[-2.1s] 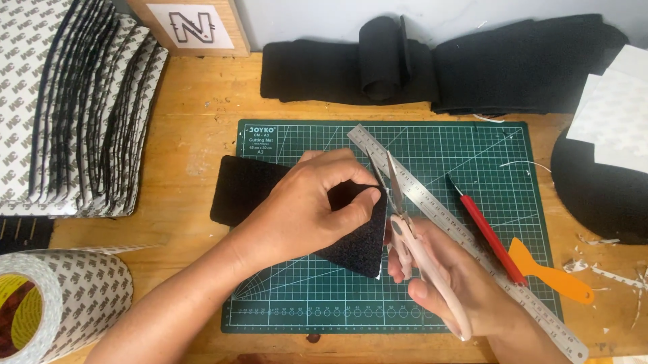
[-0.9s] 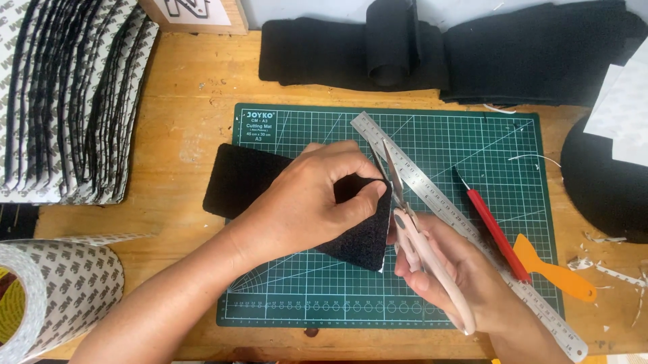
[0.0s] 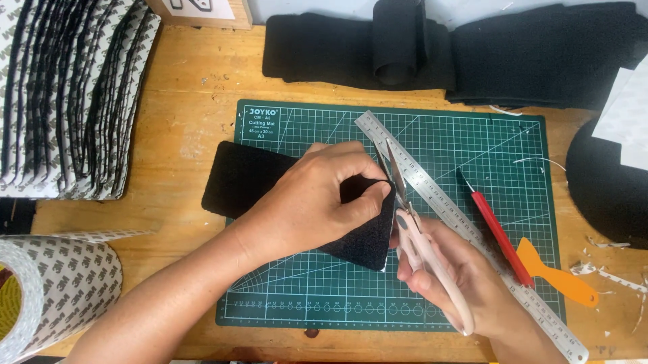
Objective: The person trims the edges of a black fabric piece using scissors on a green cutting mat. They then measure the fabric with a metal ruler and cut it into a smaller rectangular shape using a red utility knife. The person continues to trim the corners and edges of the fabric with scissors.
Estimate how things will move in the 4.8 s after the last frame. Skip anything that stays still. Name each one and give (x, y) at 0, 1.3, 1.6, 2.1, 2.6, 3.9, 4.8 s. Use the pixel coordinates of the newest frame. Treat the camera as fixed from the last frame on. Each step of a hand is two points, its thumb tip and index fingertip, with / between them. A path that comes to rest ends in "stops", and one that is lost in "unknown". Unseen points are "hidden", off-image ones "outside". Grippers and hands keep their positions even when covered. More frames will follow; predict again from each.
black rectangular fabric piece: (294, 200) (290, 201) (289, 202) (289, 201) (289, 201) (288, 201) (315, 215)
pale pink-handled scissors: (409, 224) (406, 225) (406, 225) (405, 225) (405, 224) (404, 223) (445, 208)
left hand: (383, 190)/(383, 195) (381, 192)/(388, 197) (379, 191)/(381, 197) (380, 191)/(385, 199) (379, 190)/(384, 198) (377, 190)/(384, 198) (375, 164)/(376, 168)
right hand: (414, 279)/(394, 228) (410, 278)/(393, 227) (410, 276)/(392, 227) (409, 275)/(391, 224) (407, 275)/(391, 230) (404, 273)/(388, 227) (423, 243)/(419, 204)

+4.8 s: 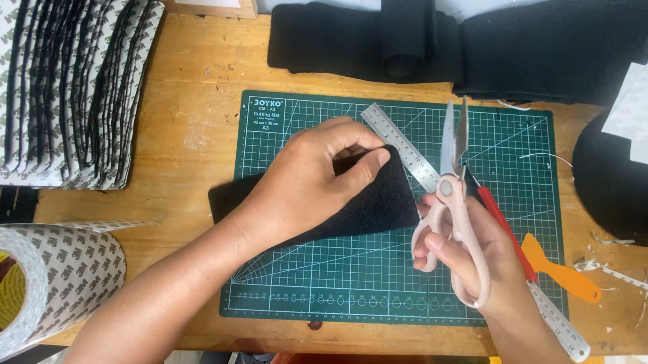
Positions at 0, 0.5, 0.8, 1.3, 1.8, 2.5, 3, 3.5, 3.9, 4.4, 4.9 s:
black rectangular fabric piece: (322, 207) (325, 248) stops
pale pink-handled scissors: (452, 202) (458, 199) (449, 207) (435, 210) (431, 213) (431, 228) (454, 214) (453, 221) (452, 221) stops
left hand: (384, 156)/(384, 160) (365, 163)/(362, 143) (373, 134)/(359, 149) (395, 210)/(408, 197) (393, 193)/(395, 201) (391, 209)/(387, 222) (310, 105)/(322, 96) (263, 159)/(261, 150) (214, 186)/(213, 178) (190, 161)/(193, 168) (207, 158)/(191, 196)
right hand: (429, 237)/(425, 198) (437, 231)/(433, 188) (421, 237)/(453, 184) (421, 226)/(457, 188) (427, 229)/(452, 193) (434, 229)/(449, 203) (424, 230)/(472, 187) (421, 246)/(469, 196) (424, 241)/(467, 195) (421, 241)/(465, 194) (421, 238)/(462, 193)

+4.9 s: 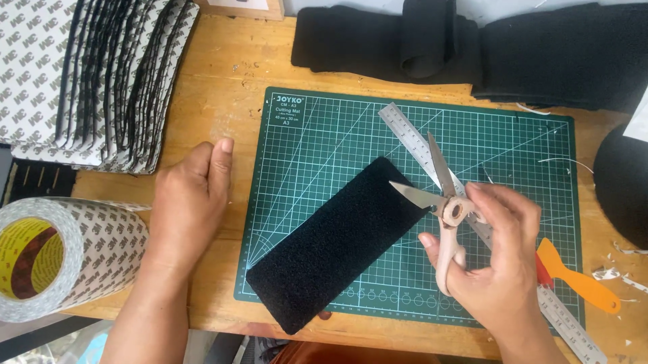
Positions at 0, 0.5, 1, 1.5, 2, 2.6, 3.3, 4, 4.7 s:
black rectangular fabric piece: (334, 243) (334, 243) (334, 243) (340, 245) (328, 258) (356, 268) (341, 234) stops
pale pink-handled scissors: (458, 214) (465, 213) (523, 202) (518, 201) (513, 198) (496, 203) (487, 211) (447, 219) (444, 214)
left hand: (228, 148)/(211, 183) (226, 151)/(219, 153) (254, 167)/(242, 120) (412, 235)/(436, 179) (408, 220)/(415, 200) (432, 222)/(469, 180) (368, 176)/(369, 172) (363, 171)/(362, 169) (364, 173)/(358, 175)
right hand: (430, 234)/(472, 190) (434, 236)/(481, 187) (479, 231)/(526, 181) (476, 232)/(528, 185) (472, 230)/(520, 184) (446, 238)/(478, 195) (463, 255)/(459, 197) (436, 272)/(421, 204) (431, 263)/(419, 207)

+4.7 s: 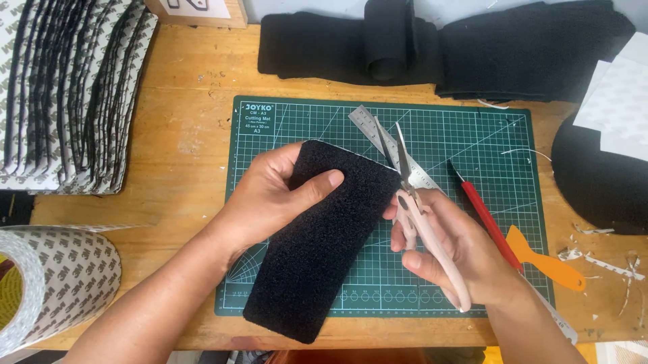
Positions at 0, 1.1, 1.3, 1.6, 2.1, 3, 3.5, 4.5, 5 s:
pale pink-handled scissors: (416, 211) (415, 209) (416, 210) (435, 211) stops
left hand: (338, 177)/(331, 179) (337, 177)/(333, 179) (338, 178)/(332, 182) (339, 182)/(331, 184) (344, 185)/(339, 187) stops
right hand: (407, 260)/(393, 206) (409, 250)/(399, 206) (412, 253)/(404, 209) (431, 257)/(415, 211) (435, 270)/(413, 221) (439, 269)/(418, 226) (436, 269)/(417, 225) (441, 261)/(420, 216) (442, 264)/(419, 223)

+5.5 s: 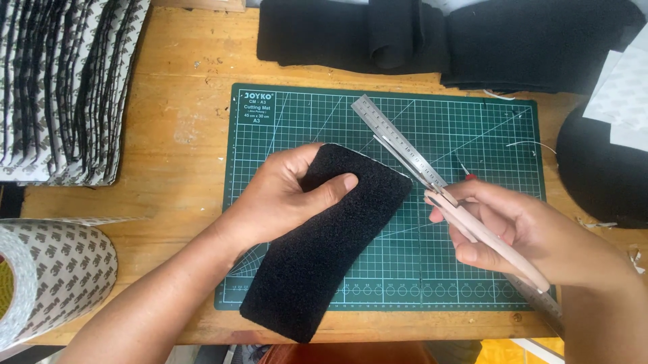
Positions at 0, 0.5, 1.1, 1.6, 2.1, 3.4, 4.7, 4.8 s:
black rectangular fabric piece: (325, 241) (319, 237) (316, 238) (316, 238) (316, 238) (324, 235) (345, 246) (342, 243)
pale pink-handled scissors: (448, 206) (450, 187) (409, 194) (396, 212) (415, 220) (476, 161) (478, 162) (497, 167)
left hand: (352, 180)/(347, 182) (344, 168)/(335, 126) (367, 204)/(368, 183) (358, 207)/(362, 205) (317, 161)/(327, 172) (359, 196)/(360, 128) (345, 164)/(355, 145) (342, 159)/(352, 139)
right hand: (450, 252)/(427, 221) (425, 241)/(446, 170) (416, 211)/(423, 172) (406, 205)/(400, 188) (419, 199)/(428, 191) (440, 190)/(484, 146) (445, 204)/(464, 167) (470, 212)/(498, 170)

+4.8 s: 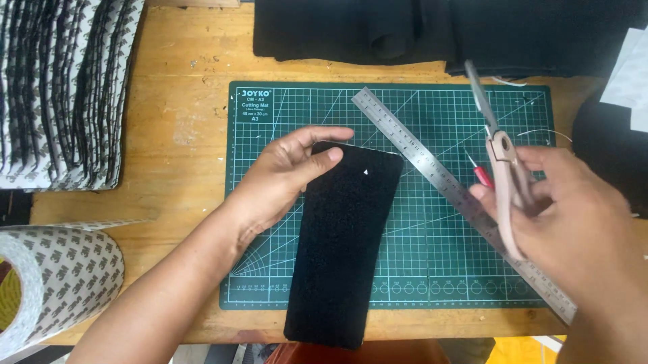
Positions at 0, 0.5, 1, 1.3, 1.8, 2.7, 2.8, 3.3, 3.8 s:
black rectangular fabric piece: (341, 243) (339, 246) (341, 244) (340, 242) (335, 220) (335, 215) (330, 198) (358, 118) (368, 141)
pale pink-handled scissors: (503, 159) (489, 144) (495, 140) stops
left hand: (338, 157)/(349, 135) (340, 165)/(357, 144) (346, 168)/(360, 140) (346, 170)/(361, 145) (330, 147)/(338, 135) (317, 143)/(327, 119) (300, 128)/(305, 101) (230, 80)/(234, 69) (217, 64)/(260, 89)
right hand: (476, 207)/(506, 161) (510, 173)/(510, 130) (383, 193)/(394, 180) (372, 180)/(376, 173) (394, 296)/(396, 298) (393, 238)/(411, 167) (373, 240)/(388, 171) (447, 141)/(468, 117) (449, 152)/(462, 126)

